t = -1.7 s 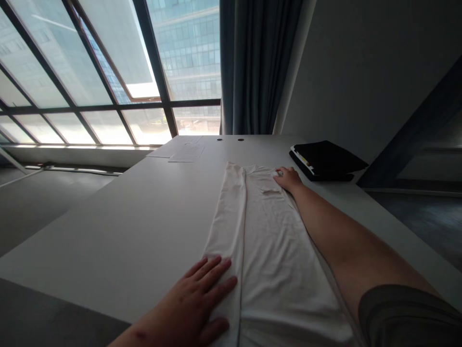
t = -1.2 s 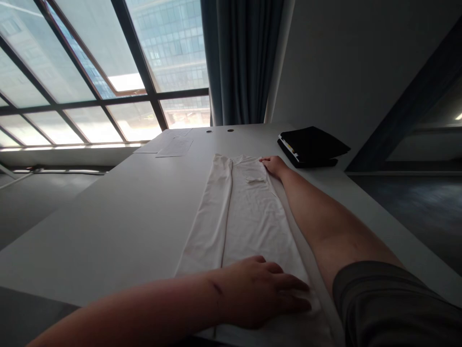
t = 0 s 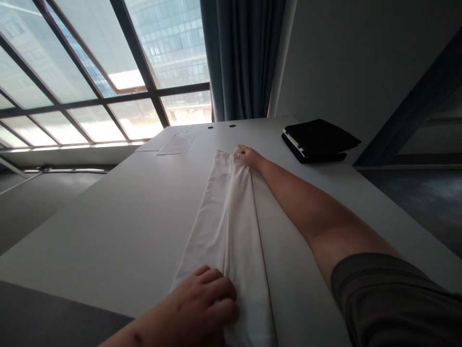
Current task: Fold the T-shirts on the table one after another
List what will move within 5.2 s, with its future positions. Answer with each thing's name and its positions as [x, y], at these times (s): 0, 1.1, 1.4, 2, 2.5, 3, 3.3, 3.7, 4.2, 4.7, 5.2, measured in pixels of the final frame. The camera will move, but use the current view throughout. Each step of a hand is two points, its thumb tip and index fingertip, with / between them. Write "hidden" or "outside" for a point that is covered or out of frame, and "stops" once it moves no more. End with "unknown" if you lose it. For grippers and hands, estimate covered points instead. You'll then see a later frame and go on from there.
white T-shirt: [230, 231] [223, 232] [227, 236] [225, 235] [227, 217] [231, 209] [230, 207] [231, 208] [235, 228] [242, 224] [241, 216]
left hand: [228, 323]/[228, 322] [179, 268]/[193, 260] [189, 298]/[206, 264] [176, 290]/[198, 288] [193, 228]/[198, 228] [205, 209]/[208, 204] [206, 207]/[210, 202] [208, 208]/[215, 198] [212, 194]/[217, 187] [220, 164]/[219, 157] [216, 153]/[214, 144]
right hand: [236, 155]/[237, 148] [263, 289]/[241, 279] [253, 267]/[236, 253] [257, 327]/[241, 306] [260, 226]/[267, 236] [254, 208]/[253, 208] [254, 204]/[250, 204] [252, 210]/[243, 200] [249, 204]/[244, 194] [241, 163]/[240, 156] [240, 154]/[243, 145]

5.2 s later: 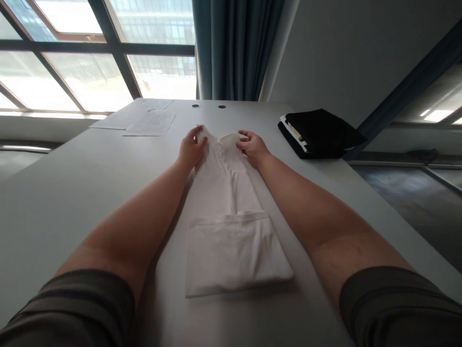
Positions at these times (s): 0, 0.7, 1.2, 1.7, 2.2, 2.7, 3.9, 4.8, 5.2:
white T-shirt: [232, 217] [234, 234] [233, 234] [233, 235] hidden hidden [243, 266] [233, 287] [229, 311]
left hand: [204, 139]/[202, 127] [205, 182]/[211, 178] [208, 198]/[213, 184] [205, 191]/[209, 178] [184, 260]/[211, 250] [200, 291]/[217, 288] [215, 198]/[219, 190] [214, 202]/[206, 203] [223, 207]/[216, 211]
right hand: [234, 143]/[237, 132] [253, 178]/[238, 176] [250, 192]/[242, 195] [248, 186]/[242, 186] [275, 252]/[252, 247] [281, 271]/[266, 263] [247, 209]/[240, 196] [248, 211]/[248, 202] [252, 208]/[255, 190]

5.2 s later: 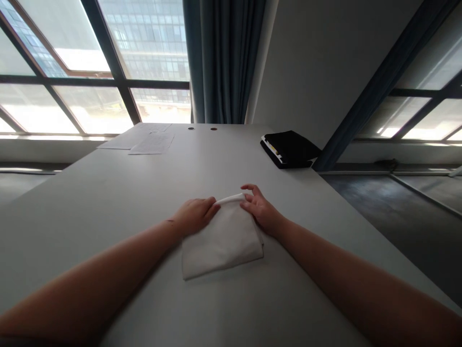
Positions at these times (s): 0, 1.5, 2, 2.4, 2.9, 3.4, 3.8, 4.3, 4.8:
white T-shirt: [224, 236] [293, 142] stops
left hand: [218, 206]/[213, 211] [206, 204]/[203, 206] [203, 201]/[197, 202] [204, 212]/[205, 207] [208, 223]/[217, 207] [208, 220]/[214, 204] stops
right hand: [239, 202]/[242, 191] [300, 157]/[308, 150] [266, 183]/[265, 182] [243, 207]/[238, 198] [239, 215]/[231, 202] stops

